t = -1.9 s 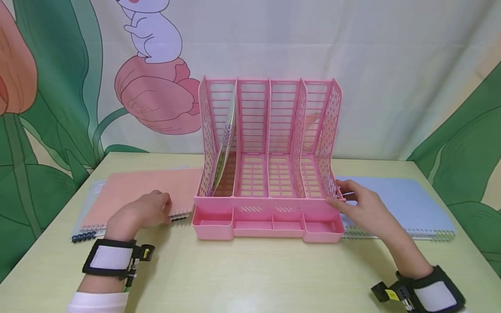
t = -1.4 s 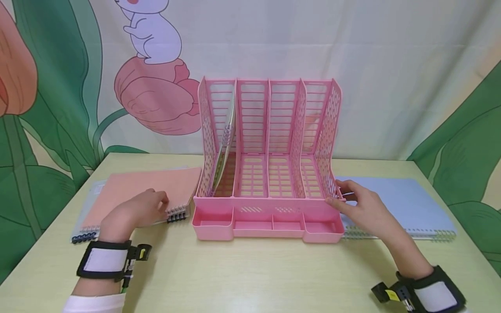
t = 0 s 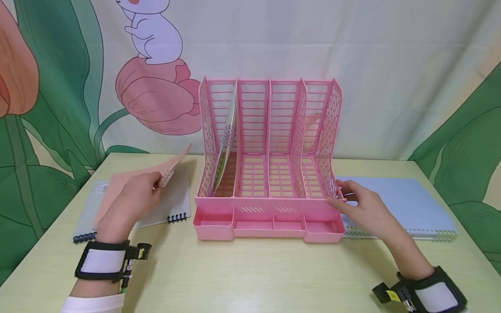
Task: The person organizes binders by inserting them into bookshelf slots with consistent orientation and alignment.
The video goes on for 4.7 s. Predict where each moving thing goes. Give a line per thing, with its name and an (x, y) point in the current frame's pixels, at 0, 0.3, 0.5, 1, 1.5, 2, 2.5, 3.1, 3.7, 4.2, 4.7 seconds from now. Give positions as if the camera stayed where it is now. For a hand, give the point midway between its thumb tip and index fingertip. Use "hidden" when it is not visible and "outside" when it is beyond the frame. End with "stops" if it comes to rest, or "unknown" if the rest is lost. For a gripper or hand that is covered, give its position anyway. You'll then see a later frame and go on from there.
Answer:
peach spiral notebook: (143, 174) (153, 169) (169, 162) (166, 146) (165, 143) (164, 141) (161, 144) stops
left hand: (168, 183) (169, 178) (169, 173) (166, 162) (163, 155) (159, 152) (154, 150) (149, 153) (153, 157) stops

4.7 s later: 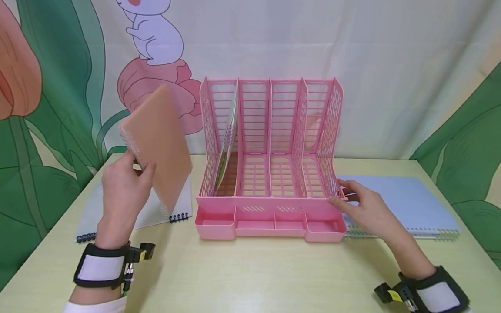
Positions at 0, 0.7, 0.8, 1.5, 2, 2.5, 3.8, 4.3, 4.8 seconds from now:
peach spiral notebook: (160, 144) (162, 142) (162, 141) (159, 133) (155, 128) (147, 124) (151, 117) (162, 116) (170, 112)
left hand: (157, 158) (157, 154) (157, 154) (156, 151) (154, 149) (145, 148) (151, 146) (161, 143) (169, 140)

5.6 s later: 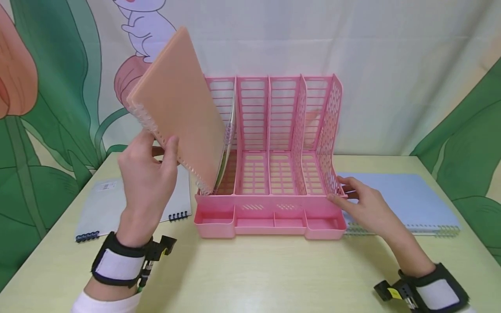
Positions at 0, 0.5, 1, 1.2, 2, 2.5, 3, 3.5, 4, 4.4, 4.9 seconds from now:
peach spiral notebook: (182, 110) (190, 114) (191, 116) (193, 118) (204, 123) (214, 127) (218, 128) (220, 134) (218, 135) (221, 136) (225, 137)
left hand: (178, 134) (184, 135) (185, 134) (186, 135) (195, 135) (203, 140) (208, 138) (212, 139) (207, 144) (215, 151) (220, 167)

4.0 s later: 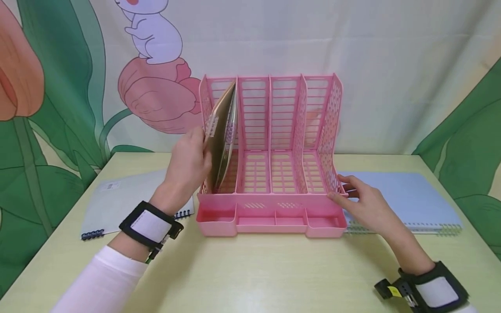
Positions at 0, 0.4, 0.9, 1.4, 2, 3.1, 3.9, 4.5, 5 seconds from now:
left hand: (209, 144) (217, 150) (222, 166) (223, 167) (219, 171) (193, 174) (181, 181) (178, 195) (176, 201)

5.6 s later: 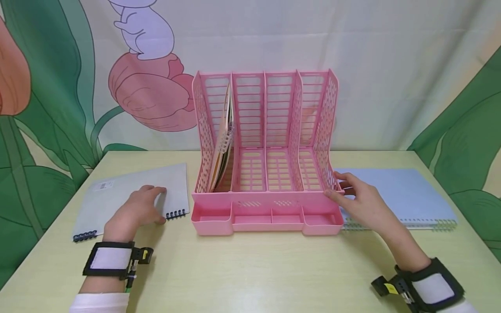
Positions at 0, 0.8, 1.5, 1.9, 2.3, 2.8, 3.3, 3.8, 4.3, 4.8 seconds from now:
white notebook with black rings: (128, 193) (131, 196) (131, 195) (130, 194) (129, 193) (124, 187) (120, 186) (117, 187) (157, 153) (155, 144)
left hand: (169, 202) (168, 203) (168, 202) (165, 198) (163, 196) (160, 188) (158, 180) (157, 178) (154, 172) (150, 166)

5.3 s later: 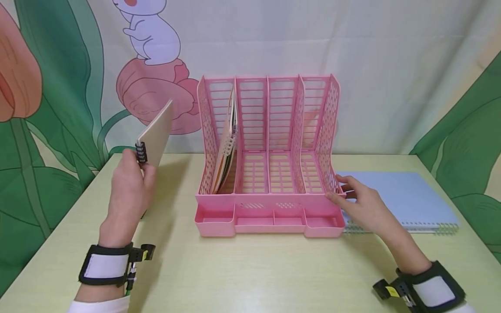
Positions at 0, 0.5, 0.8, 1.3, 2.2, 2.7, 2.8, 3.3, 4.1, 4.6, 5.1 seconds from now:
left hand: (150, 160) (146, 156) (142, 154) (145, 156) (156, 158) (155, 158) (155, 158) (151, 158) (144, 155) stops

